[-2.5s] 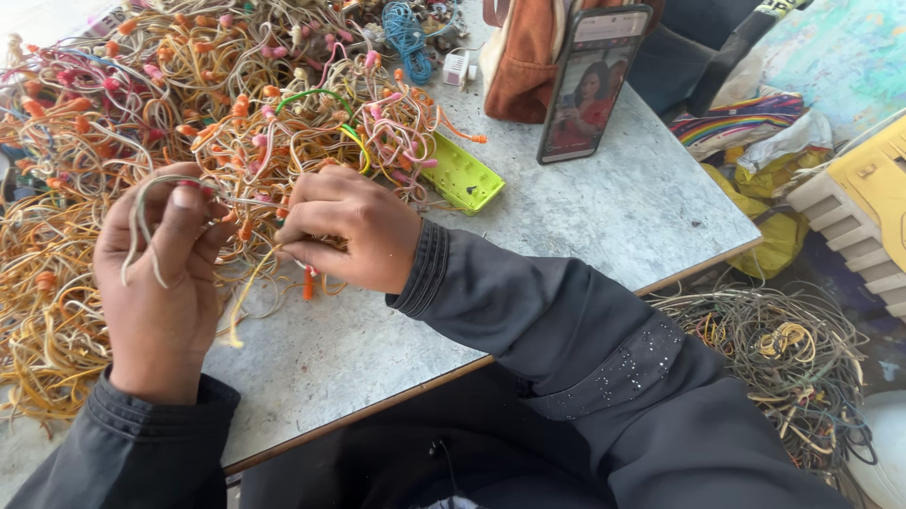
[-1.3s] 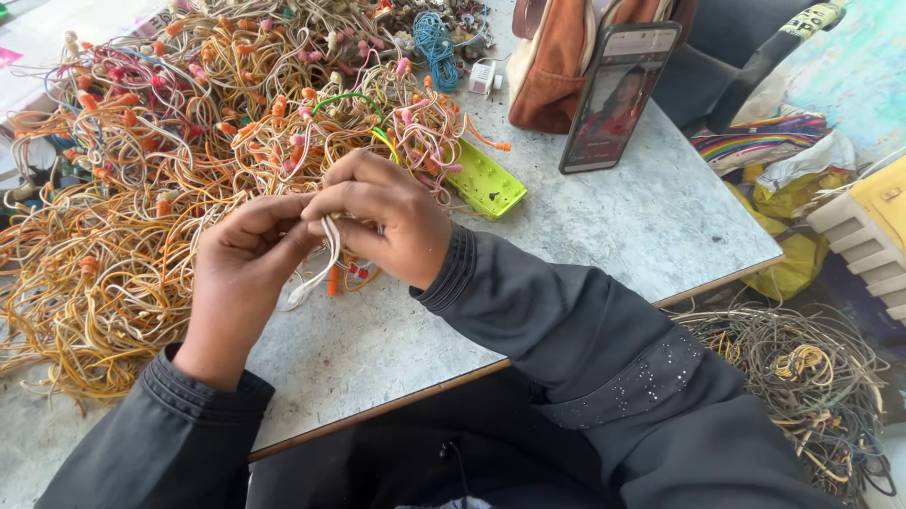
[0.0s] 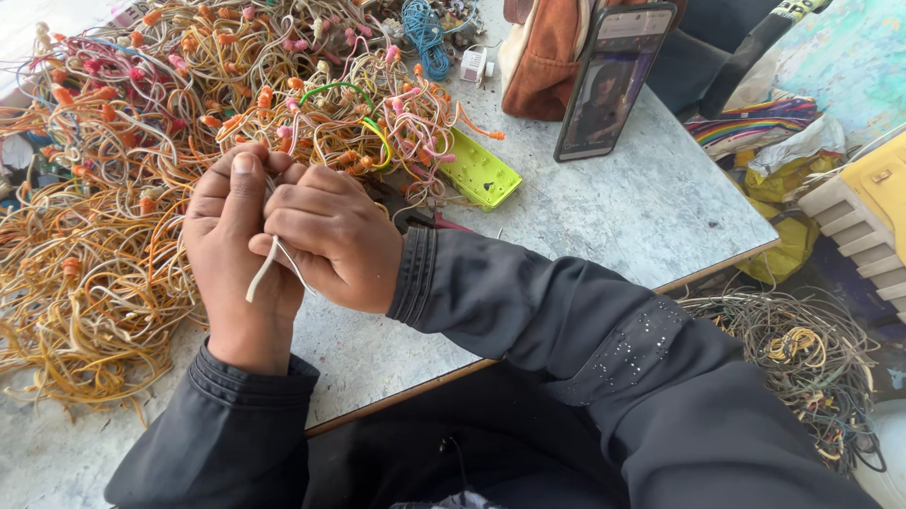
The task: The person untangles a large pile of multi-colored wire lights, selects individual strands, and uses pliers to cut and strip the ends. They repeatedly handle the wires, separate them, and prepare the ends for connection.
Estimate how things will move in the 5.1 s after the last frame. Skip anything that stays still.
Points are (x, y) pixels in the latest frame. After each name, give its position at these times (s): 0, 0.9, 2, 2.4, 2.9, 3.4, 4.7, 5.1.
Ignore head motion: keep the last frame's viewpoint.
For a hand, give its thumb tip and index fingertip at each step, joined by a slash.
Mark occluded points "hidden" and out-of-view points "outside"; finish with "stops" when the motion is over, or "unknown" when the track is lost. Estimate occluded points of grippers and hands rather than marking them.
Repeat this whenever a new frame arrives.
pink-handled pliers: (436, 222) (436, 222) (436, 222) (436, 222) (436, 222) (435, 240) (437, 254) (409, 249)
white wire strand with red light socket: (273, 247) (317, 188) (355, 164) (363, 161) (322, 173) (253, 145) (357, 179) (348, 176)
left hand: (242, 161)/(264, 152) (326, 196)/(314, 145) (341, 200)/(340, 169) (331, 218)/(340, 171) (317, 180)/(322, 158) (244, 162)/(250, 121) (343, 193)/(347, 170) (330, 189)/(338, 173)
right hand: (261, 252)/(277, 241) (320, 188)/(315, 166) (369, 134)/(364, 120) (411, 93)/(411, 79) (388, 178)/(386, 150) (459, 243)/(454, 214) (444, 305)/(463, 242) (417, 277)/(434, 231)

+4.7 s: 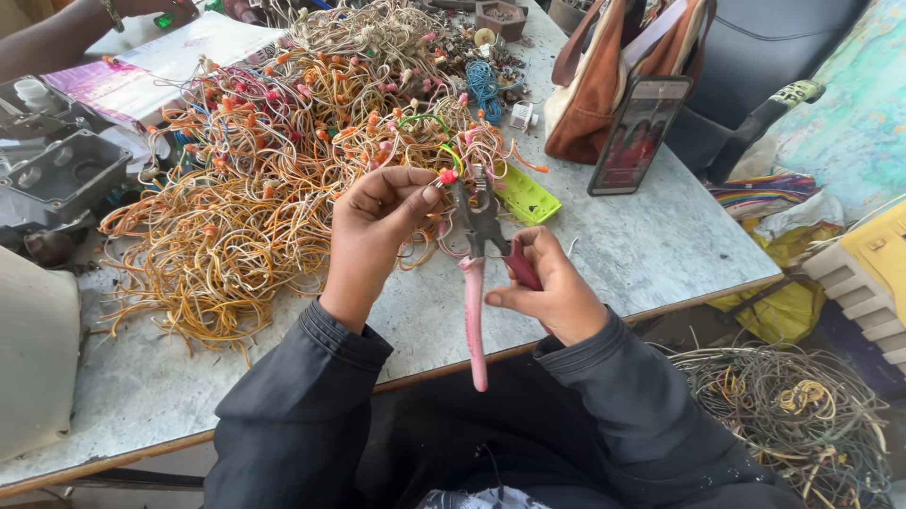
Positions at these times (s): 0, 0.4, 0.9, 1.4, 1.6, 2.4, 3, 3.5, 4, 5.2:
pink-handled pliers: (487, 254) (465, 247) (472, 241) (471, 240) (470, 245) (486, 234) (492, 230) (480, 250) (473, 263) (454, 259)
white wire strand with red light socket: (437, 184) (432, 180) (436, 196) (436, 198) (436, 202) (460, 207) (457, 208) (448, 202) (450, 208) (140, 155)
left hand: (427, 193)/(429, 177) (419, 189)/(424, 178) (430, 200)/(427, 200) (432, 206)/(426, 202) (434, 206)/(430, 204) (446, 213)/(448, 201) (447, 214)/(450, 201) (439, 201)/(446, 202) (440, 207)/(444, 208) (109, 134)/(95, 119)
right hand: (490, 297)/(508, 247) (471, 271)/(487, 235) (475, 237)/(476, 218) (454, 310)/(480, 225) (452, 297)/(480, 226) (483, 264)/(498, 210) (479, 263)/(480, 219) (471, 270)/(458, 259) (469, 263)/(440, 260) (467, 262)/(448, 259)

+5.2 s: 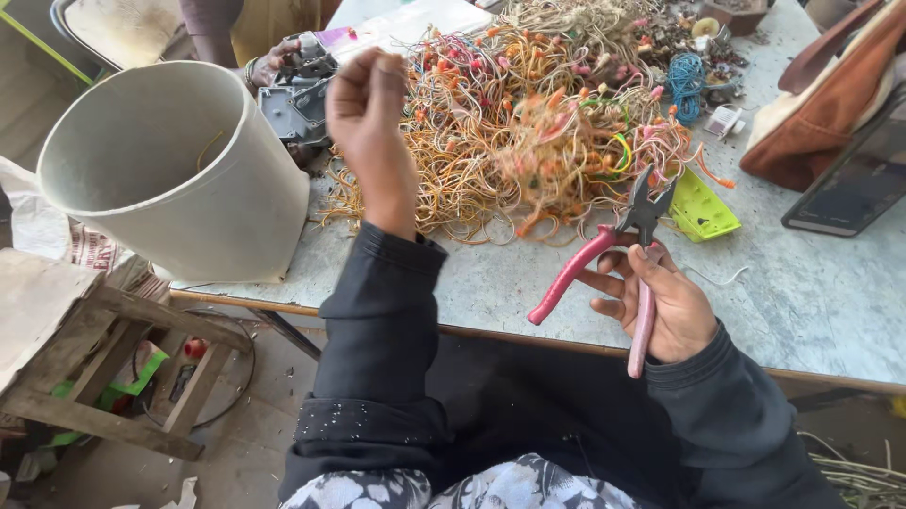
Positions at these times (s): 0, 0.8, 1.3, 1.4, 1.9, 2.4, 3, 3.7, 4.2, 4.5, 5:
pink-handled pliers: (628, 243) (632, 253) (631, 250) (630, 251) (623, 245) (612, 259) (604, 234) (538, 225) (537, 237) (539, 245) (539, 256)
white wire strand with red light socket: (402, 85) (177, 151) (164, 143) hidden hidden hidden hidden hidden hidden hidden hidden
short white wire strand with red light socket: hidden (501, 241) (501, 241) (501, 241) (511, 234) (521, 228) (488, 240) (497, 186) (500, 202) (504, 207) (512, 204)
left hand: (389, 65)/(383, 52) (125, 116)/(140, 85) (120, 80)/(147, 73) (161, 57)/(174, 49) (527, 235)/(538, 216) (526, 220)/(529, 211) (491, 189)/(507, 179) (486, 190)/(490, 179) (493, 198)/(495, 189) (498, 204)/(499, 197) (504, 205)/(508, 193)
right hand: (641, 251)/(621, 242) (644, 259)/(617, 242) (642, 259)/(625, 243) (642, 259)/(627, 243) (639, 253)/(614, 242) (626, 265)/(606, 251) (620, 252)/(606, 232) (532, 228)/(537, 216) (529, 242)/(532, 221) (530, 250)/(531, 226) (539, 255)/(533, 235)

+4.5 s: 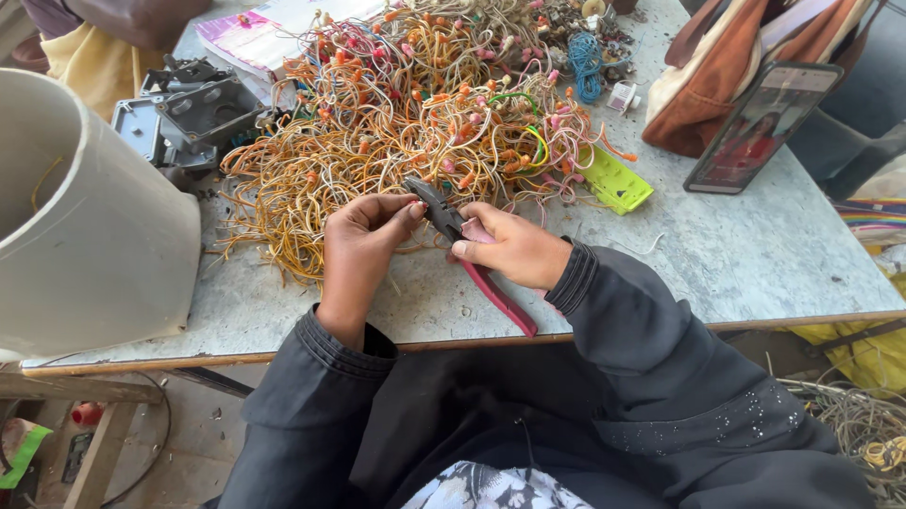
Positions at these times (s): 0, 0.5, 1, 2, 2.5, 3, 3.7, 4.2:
pink-handled pliers: (464, 243) (467, 255) (472, 256) (464, 262) (479, 300) (552, 333) (531, 337) (573, 336)
short white wire strand with red light socket: (423, 211) (431, 206) (435, 207) (432, 207) (404, 193) (463, 237) (512, 345) (495, 354)
left hand: (417, 208)/(416, 200) (424, 208)/(426, 195) (432, 209)/(433, 192) (432, 211)/(433, 198) (403, 194)/(402, 176) (455, 232)/(460, 216) (519, 295)/(530, 279) (487, 295)/(494, 264)
right hand: (457, 251)/(454, 225) (467, 256)/(457, 234) (464, 258)/(459, 248) (459, 260)/(454, 252) (481, 302)/(455, 275) (564, 334)/(521, 299) (554, 385)/(526, 344) (587, 410)/(542, 333)

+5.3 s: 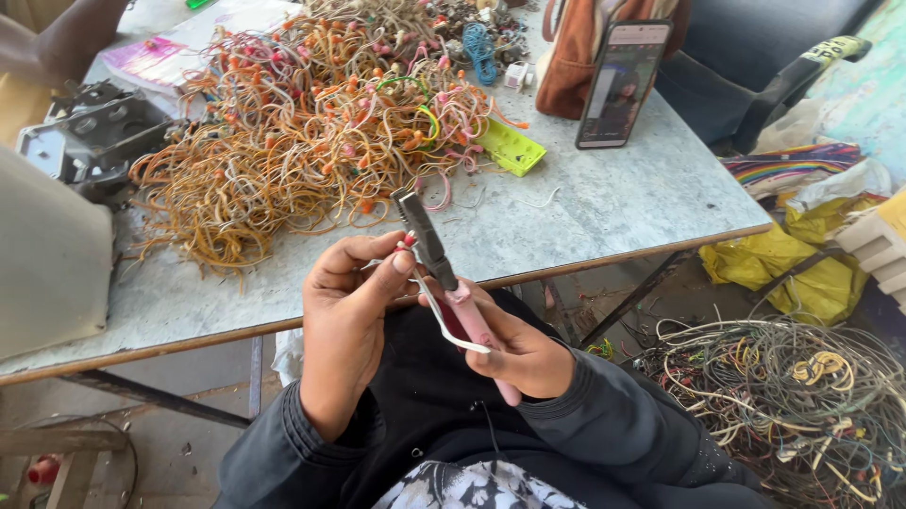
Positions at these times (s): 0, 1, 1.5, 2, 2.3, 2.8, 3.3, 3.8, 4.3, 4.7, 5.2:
pink-handled pliers: (450, 290) (461, 296) (454, 294) (464, 297) (451, 291) (494, 263) (506, 257) (480, 273) (478, 257) (497, 253) (438, 256)
short white wire strand with red light socket: (429, 297) (429, 316) (436, 310) (414, 299) (399, 291) (421, 339) (426, 327) (454, 296) outside hidden hidden
left hand: (398, 258)/(401, 244) (410, 267)/(402, 254) (410, 265)/(404, 247) (402, 259)/(404, 237) (392, 248)/(401, 232) (451, 310)/(456, 291) (456, 299)/(462, 273) (418, 325)/(446, 289) outside (204, 166)/(179, 111) (390, 314)/(393, 294)
right hand: (469, 355)/(438, 282) (494, 356)/(454, 291) (456, 368)/(454, 295) (460, 354)/(443, 314) (462, 324)/(429, 284) (472, 309)/(475, 248) (481, 301)/(485, 244) (465, 310)/(465, 262) (461, 300)/(461, 252) (476, 289)/(479, 240) (433, 301)/(419, 249)

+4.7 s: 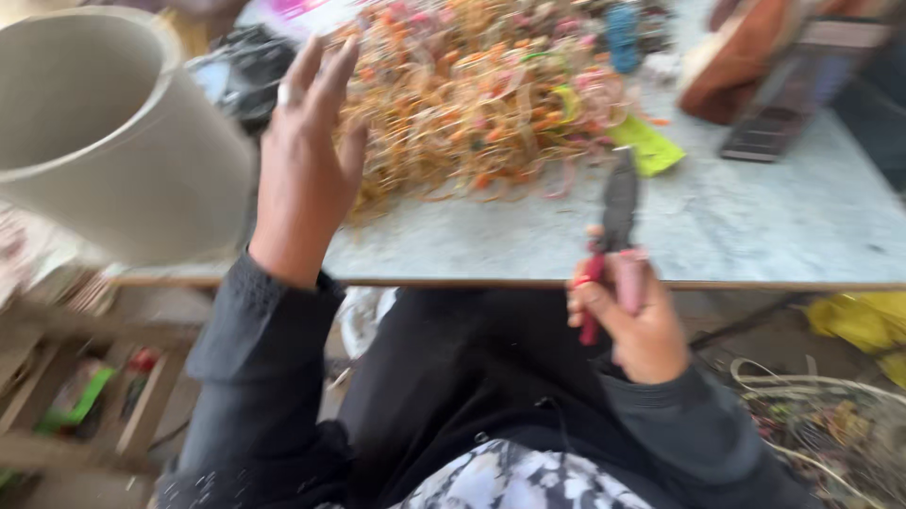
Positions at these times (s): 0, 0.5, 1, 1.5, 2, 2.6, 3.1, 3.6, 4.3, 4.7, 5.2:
pink-handled pliers: (613, 253) (554, 247) (569, 238) (556, 220) (477, 160) (449, 144) (456, 147) (456, 145) (457, 148) (456, 150) (455, 165)
orange wire light strand: hidden hidden hidden hidden (377, 57) (408, 70) (427, 92) (431, 97) (432, 92) (433, 95) (424, 92)
left hand: (358, 126)/(352, 69) (504, 298)/(512, 279) (267, 121)/(258, 110) (355, 136)/(347, 131) (372, 53)/(372, 43) (403, 75)/(400, 57) (429, 96)/(435, 82) (432, 103)/(432, 90) (430, 99)/(431, 84) (432, 105)/(437, 89) (424, 97)/(427, 81)
right hand: (584, 287)/(594, 237) (546, 292)/(531, 236) (566, 260)/(559, 225) (564, 244)/(541, 219) (498, 177)/(469, 164) (466, 162)/(444, 139) (471, 166)/(458, 146) (472, 171)/(457, 134) (461, 175)/(451, 138) (458, 177)/(439, 173) (444, 182)/(441, 185)

